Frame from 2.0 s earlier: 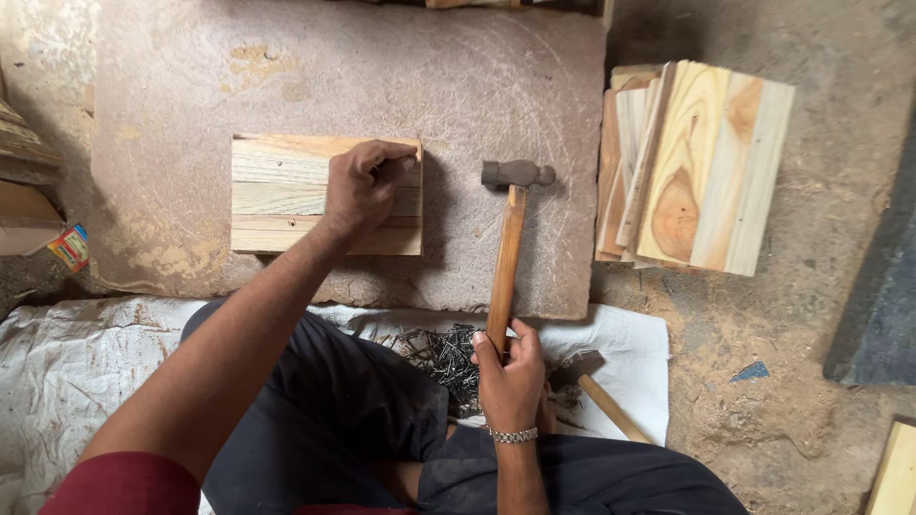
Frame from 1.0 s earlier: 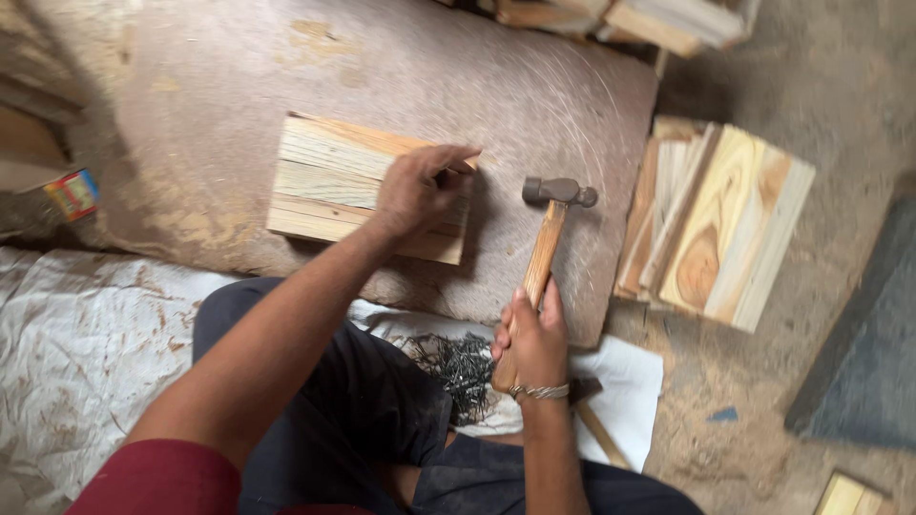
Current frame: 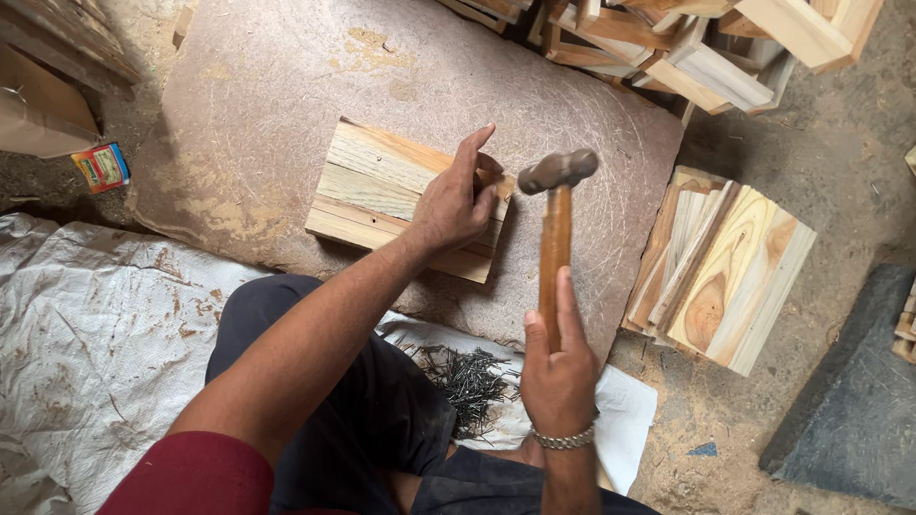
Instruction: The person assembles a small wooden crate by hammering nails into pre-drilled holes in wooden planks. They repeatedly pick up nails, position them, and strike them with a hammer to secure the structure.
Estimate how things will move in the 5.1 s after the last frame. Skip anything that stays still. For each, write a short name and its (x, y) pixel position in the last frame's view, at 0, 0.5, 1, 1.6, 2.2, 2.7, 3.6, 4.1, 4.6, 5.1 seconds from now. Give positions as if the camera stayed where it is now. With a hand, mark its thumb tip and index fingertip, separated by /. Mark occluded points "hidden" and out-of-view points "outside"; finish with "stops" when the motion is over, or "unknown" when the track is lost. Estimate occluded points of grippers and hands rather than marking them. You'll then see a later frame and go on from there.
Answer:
small wooden slatted crate: (409, 202) (425, 211) (452, 226) (397, 254) (417, 233) (419, 234) (420, 233) (450, 260) (450, 260) (439, 243)
ball-peen hammer with wooden handle: (554, 257) (608, 247) (648, 243) (562, 350) stops
left hand: (492, 187)/(487, 124) (500, 186)/(501, 137) (523, 205)/(523, 157) (495, 231)/(502, 190) (493, 213)/(483, 198) (488, 216)/(490, 179) (491, 217)/(487, 185) (502, 434)/(503, 421) (466, 342)/(467, 341) (491, 208)/(488, 204)
right hand: (533, 314)/(569, 272) (572, 315)/(612, 270) (624, 318)/(663, 268) (548, 388)/(577, 355) (519, 220)/(524, 218) (533, 219)/(538, 213) (528, 373)/(531, 358) (517, 430)/(546, 400) (494, 408)/(516, 384) (478, 322)/(499, 310)

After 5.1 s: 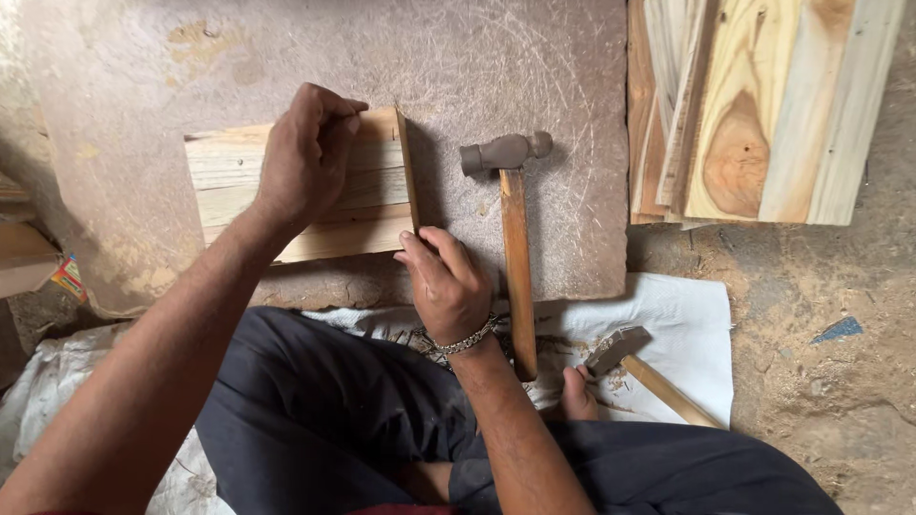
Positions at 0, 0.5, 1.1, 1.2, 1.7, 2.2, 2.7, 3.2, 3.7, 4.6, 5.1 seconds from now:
ball-peen hammer with wooden handle: (515, 246) (515, 246) (515, 246) (515, 246) (515, 246) (515, 246) (514, 250) (449, 215) (460, 209) (514, 228) (637, 281)
small metal nail: hidden hidden (382, 136) (385, 135) (394, 134) (396, 140) (403, 137) (395, 144) (395, 142) hidden hidden
left hand: (352, 119)/(342, 116) (354, 121)/(345, 119) (376, 137)/(368, 131) (379, 140)/(371, 125) (386, 139)/(384, 132) (389, 144)/(388, 143) (394, 147)/(395, 142) (399, 154)/(345, 65) (402, 150)/(340, 60) (350, 135)/(323, 73) (356, 127)/(337, 85)
right hand: (398, 251)/(406, 230) (402, 247)/(406, 232) (398, 253)/(419, 221) (397, 252)/(418, 220) (397, 252)/(420, 219) (439, 265)/(460, 234) (508, 299)/(496, 284) (437, 303)/(464, 238) (458, 303)/(475, 244) (440, 354)/(439, 365) (488, 301)/(503, 285)

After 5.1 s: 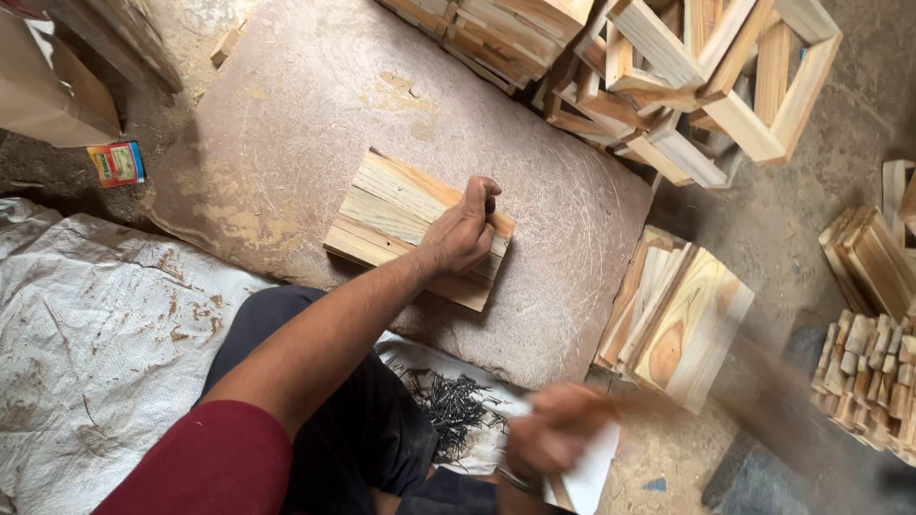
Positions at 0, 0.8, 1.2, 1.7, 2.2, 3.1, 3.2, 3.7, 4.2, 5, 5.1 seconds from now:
ball-peen hammer with wooden handle: (673, 401) (533, 350) stops
left hand: (486, 219)/(493, 190) (489, 309)/(480, 289) (439, 431)/(440, 417) (436, 435)/(433, 421) (457, 369)/(455, 365) (348, 217)/(349, 215) (330, 222)/(331, 221) (320, 228)/(317, 226) (326, 238)/(323, 238) (334, 237)/(327, 240) (336, 231)/(330, 232)
right hand: (593, 379)/(604, 374) (509, 378)/(542, 360) (502, 375)/(535, 357) (500, 375)/(533, 356) (499, 375)/(533, 357) (468, 343)/(487, 327) (459, 323)/(480, 307) (457, 316)/(466, 299) (453, 314)/(465, 299) (462, 288)/(461, 303) (462, 289)/(460, 303)

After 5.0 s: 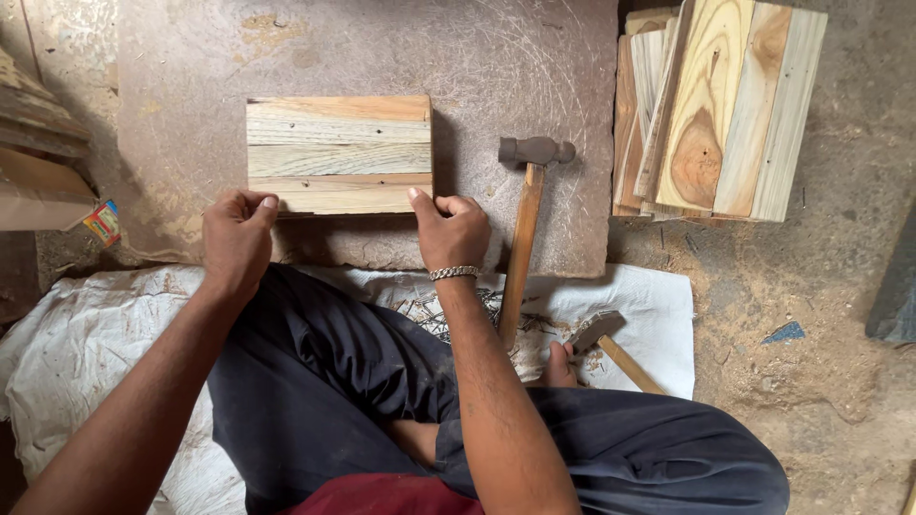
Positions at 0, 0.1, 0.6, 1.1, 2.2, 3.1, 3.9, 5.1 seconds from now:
ball-peen hammer with wooden handle: (524, 229) (524, 229) (524, 229) (524, 229) (508, 229) (484, 234) (477, 243) (526, 261)
left hand: (271, 200)/(273, 206) (268, 193)/(270, 198) (408, 175)/(412, 166) (418, 182)/(422, 177) (429, 191)/(433, 164) (432, 193)/(404, 110) (408, 163)/(397, 119) (416, 195)/(409, 178)
right hand: (414, 194)/(431, 211) (413, 193)/(429, 211) (416, 191)/(433, 205) (421, 218)/(444, 202) (477, 294)/(529, 242) (460, 313)/(487, 260) (452, 297)/(475, 250) (493, 299)/(537, 259)

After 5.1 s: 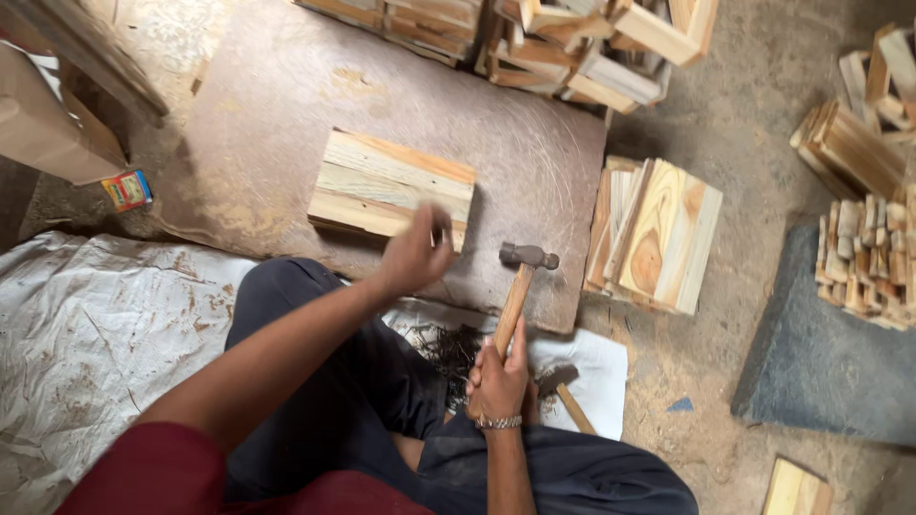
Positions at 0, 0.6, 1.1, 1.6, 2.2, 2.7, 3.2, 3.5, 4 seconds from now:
ball-peen hammer with wooden handle: (511, 315) (504, 312) (496, 315) (501, 314) (504, 311) (504, 312) (510, 248) (514, 239) (550, 207)
small metal nail: hidden hidden (445, 239) (460, 205) (467, 204) (468, 204) (472, 206) (470, 208) hidden
left hand: (448, 241)/(448, 226) (450, 366)/(445, 361) (439, 243)/(438, 243) (462, 201)/(465, 200) (463, 206)/(468, 198) (462, 207)/(467, 205) (465, 216)/(465, 161) (464, 215)/(460, 155) (451, 200)/(449, 148)
right hand: (488, 338)/(523, 314) (488, 333)/(517, 314) (484, 332)/(511, 314) (482, 334)/(518, 316) (453, 240)/(469, 224) (491, 323)/(482, 319) (490, 283)/(524, 246) (498, 280)/(527, 242) (531, 265)/(565, 234)

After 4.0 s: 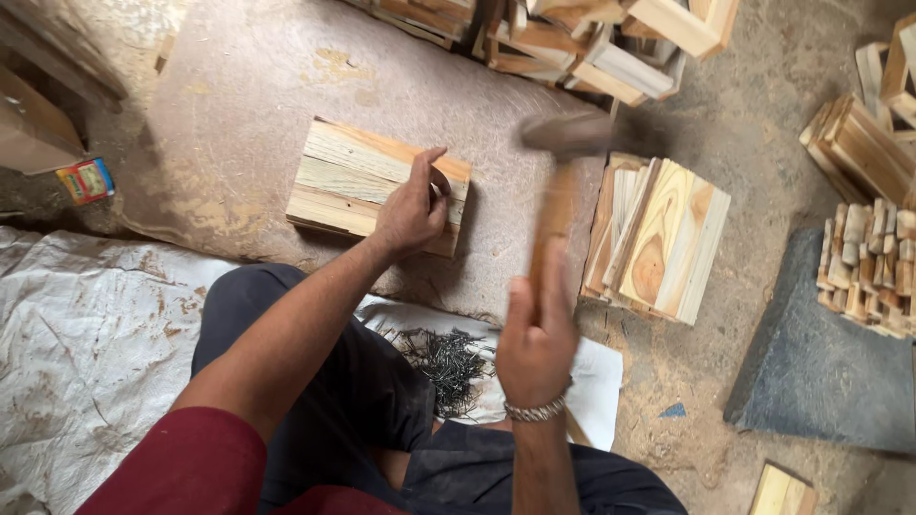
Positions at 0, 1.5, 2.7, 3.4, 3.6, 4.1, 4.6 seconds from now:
small wooden slatted crate: (379, 187) (379, 186) (395, 187) (405, 207) (405, 205) (409, 207) (380, 190)
ball-peen hammer with wooden handle: (552, 236) (479, 295) (464, 349) stops
left hand: (442, 200)/(440, 145) (441, 188)/(435, 153) (326, 179)/(320, 166) (334, 222)/(328, 154) (343, 227)/(328, 153) (352, 211)/(339, 172) (342, 212)/(350, 210)
right hand: (527, 286)/(566, 256) (464, 331)/(494, 298) (450, 250)/(470, 242) (460, 239)/(484, 223) (460, 237)/(491, 213) (499, 217)/(516, 198) (383, 252)/(407, 241)

